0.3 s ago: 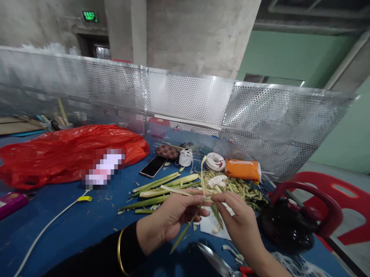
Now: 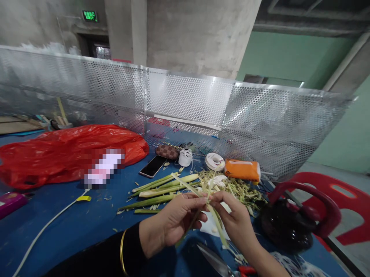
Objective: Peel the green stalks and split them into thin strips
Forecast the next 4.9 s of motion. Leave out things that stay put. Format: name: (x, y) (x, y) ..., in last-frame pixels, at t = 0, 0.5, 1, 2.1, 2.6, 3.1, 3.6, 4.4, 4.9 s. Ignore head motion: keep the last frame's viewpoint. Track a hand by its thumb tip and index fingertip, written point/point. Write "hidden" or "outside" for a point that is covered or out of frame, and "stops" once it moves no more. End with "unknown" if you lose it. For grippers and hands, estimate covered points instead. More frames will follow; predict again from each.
pale green stalk split into strips: (208, 201) (208, 204) (209, 205) (208, 211) (205, 213) (206, 216) (203, 202) (186, 189) (208, 219)
left hand: (210, 200)/(208, 200) (211, 203)/(212, 210) (214, 207)/(214, 215) (214, 219)/(210, 225) (210, 231)/(214, 243) (216, 233)/(214, 239) (208, 198)/(207, 199) (191, 181)/(193, 187) (223, 251)/(220, 267)
right hand: (212, 199)/(212, 205) (212, 204)/(209, 211) (212, 206)/(210, 217) (214, 198)/(214, 207) (203, 209)/(207, 220) (211, 205)/(207, 212) (204, 208)/(208, 221) (228, 202)/(235, 215) (203, 217)/(210, 230)

